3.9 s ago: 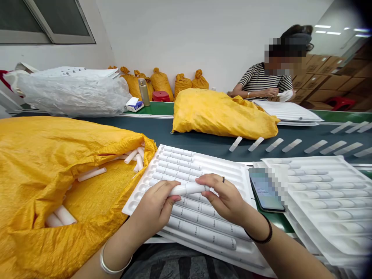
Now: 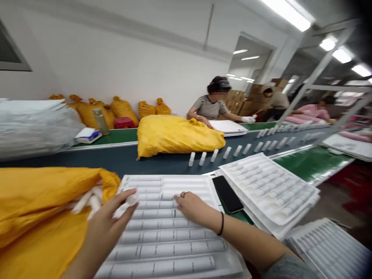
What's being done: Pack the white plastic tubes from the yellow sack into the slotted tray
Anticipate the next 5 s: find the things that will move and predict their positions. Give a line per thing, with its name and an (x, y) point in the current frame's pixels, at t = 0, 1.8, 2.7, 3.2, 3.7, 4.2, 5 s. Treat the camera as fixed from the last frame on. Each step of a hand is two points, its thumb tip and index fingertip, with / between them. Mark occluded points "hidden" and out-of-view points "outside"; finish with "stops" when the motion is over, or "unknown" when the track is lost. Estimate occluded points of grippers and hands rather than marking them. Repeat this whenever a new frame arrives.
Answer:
plain white plastic tube: (130, 200) (159, 224) (185, 161) stops
white printed tube cap: (176, 202) (166, 212) (184, 167) stops
plain white plastic tube: hidden hidden hidden (116, 225) (134, 246) (133, 231) (127, 240)
white printed tube cap: hidden hidden hidden (180, 209) (148, 234) (152, 219) (151, 222)
right hand: (178, 209)/(175, 202) (166, 204)/(164, 201) (191, 192)/(188, 190) (189, 212)/(184, 206) (164, 231)/(151, 227) (163, 222)/(154, 213) (165, 225)/(156, 214)

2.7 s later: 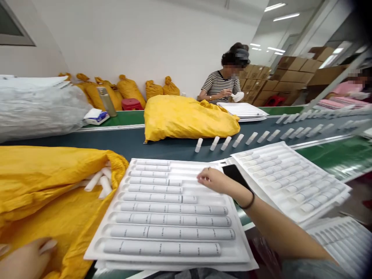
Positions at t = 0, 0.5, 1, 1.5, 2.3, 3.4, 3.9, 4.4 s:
plain white plastic tube: hidden (116, 218) (121, 267) (118, 246) (107, 259) hidden (178, 156) (203, 141)
white printed tube cap: hidden (190, 197) (152, 237) (157, 216) (156, 220) (168, 235) (187, 158) (202, 147)
right hand: (200, 180)/(198, 177) (198, 199)/(193, 193) (171, 222)/(157, 217) (171, 212)/(161, 202) (173, 216)/(163, 204) (176, 239)/(161, 225) (186, 161)/(187, 161) (203, 148)/(205, 146)

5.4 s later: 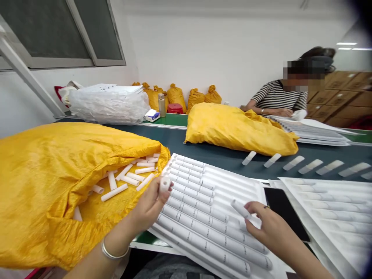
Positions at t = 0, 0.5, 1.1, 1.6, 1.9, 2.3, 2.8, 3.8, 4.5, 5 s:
plain white plastic tube: (165, 184) (204, 199) (201, 202) (245, 153) (245, 159) stops
white printed tube cap: (242, 210) (224, 201) (212, 202) (240, 159) (240, 165) stops
plain white plastic tube: (115, 192) (115, 192) (115, 192) (126, 192) (122, 195) (160, 187) (185, 204) (180, 200) (198, 188) (239, 155)
white printed tube cap: hidden hidden hidden (247, 229) (247, 229) (251, 222) (208, 203) (200, 197) (209, 191) (234, 162)
left hand: (166, 191)/(170, 183) (196, 203)/(201, 189) (196, 215)/(203, 196) (126, 187)/(126, 189) (125, 193)/(125, 194) (155, 176)/(155, 167) (184, 201)/(181, 193) (178, 206)/(184, 193) (176, 199)/(176, 179) (130, 179)/(129, 181)
right hand: (248, 218)/(245, 212) (229, 205)/(217, 194) (207, 216)/(201, 203) (233, 161)/(235, 160) (238, 168)/(242, 169) (251, 223)/(249, 221) (214, 206)/(207, 197) (209, 198)/(204, 191) (210, 196)/(208, 191) (235, 163)/(239, 164)

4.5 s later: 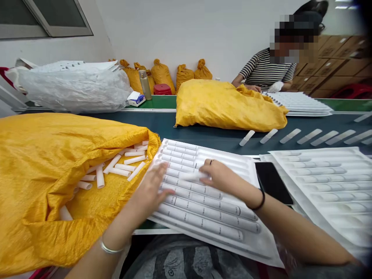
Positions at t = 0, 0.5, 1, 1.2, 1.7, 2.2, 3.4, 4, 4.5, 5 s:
plain white plastic tube: (187, 177) (231, 134) (253, 135) stops
white printed tube cap: (202, 176) (226, 141) (244, 145) stops
plain white plastic tube: hidden (119, 177) (140, 173) hidden hidden hidden (228, 132) (247, 132) stops
white printed tube cap: hidden (214, 195) (214, 192) (215, 181) (201, 182) (200, 184) (223, 139) (222, 145) stops
plain white plastic tube: hidden hidden hidden hidden hidden hidden hidden (135, 165) (150, 189) (145, 198)
white printed tube cap: hidden hidden hidden hidden hidden hidden hidden (202, 166) (178, 184) (174, 188)
left hand: (168, 187)/(167, 166) (117, 171)/(118, 173) (156, 175)/(154, 167) (172, 186)/(175, 174) (180, 193)/(184, 178) (178, 194)/(186, 180) unknown
right hand: (203, 178)/(202, 173) (228, 142)/(232, 143) (223, 196)/(218, 196) (219, 190)/(216, 185) (209, 188)/(201, 178) (205, 181)/(199, 182) (220, 144)/(222, 145) (206, 168)/(204, 163) (200, 178)/(192, 169) (198, 182)/(191, 172)

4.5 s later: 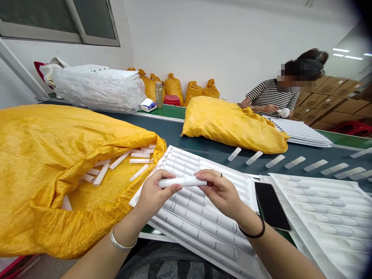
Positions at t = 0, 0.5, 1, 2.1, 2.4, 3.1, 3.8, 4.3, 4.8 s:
plain white plastic tube: (171, 183) (175, 189) (178, 188) (193, 161) (226, 149) (227, 156) stops
white printed tube cap: (196, 181) (193, 184) (190, 180) (203, 162) (222, 154) (208, 155) stops
plain white plastic tube: hidden hidden hidden hidden (107, 171) (148, 169) (175, 182) (177, 183) (180, 193)
white printed tube cap: hidden hidden hidden hidden (202, 186) (202, 184) (198, 179) (201, 180) (200, 189)
left hand: (179, 186)/(173, 179) (180, 195)/(183, 181) (175, 196)/(185, 184) (160, 183)/(157, 161) (106, 170)/(102, 173) (152, 173)/(150, 164) (175, 185)/(170, 180) (177, 186)/(178, 179) (182, 201)/(188, 186)
right hand: (203, 186)/(198, 176) (201, 190)/(196, 179) (199, 183)/(195, 185) (200, 169)/(202, 166) (220, 155)/(223, 155) (205, 186)/(204, 186) (203, 183)/(197, 173) (209, 184)/(202, 175) (207, 193)/(200, 182)

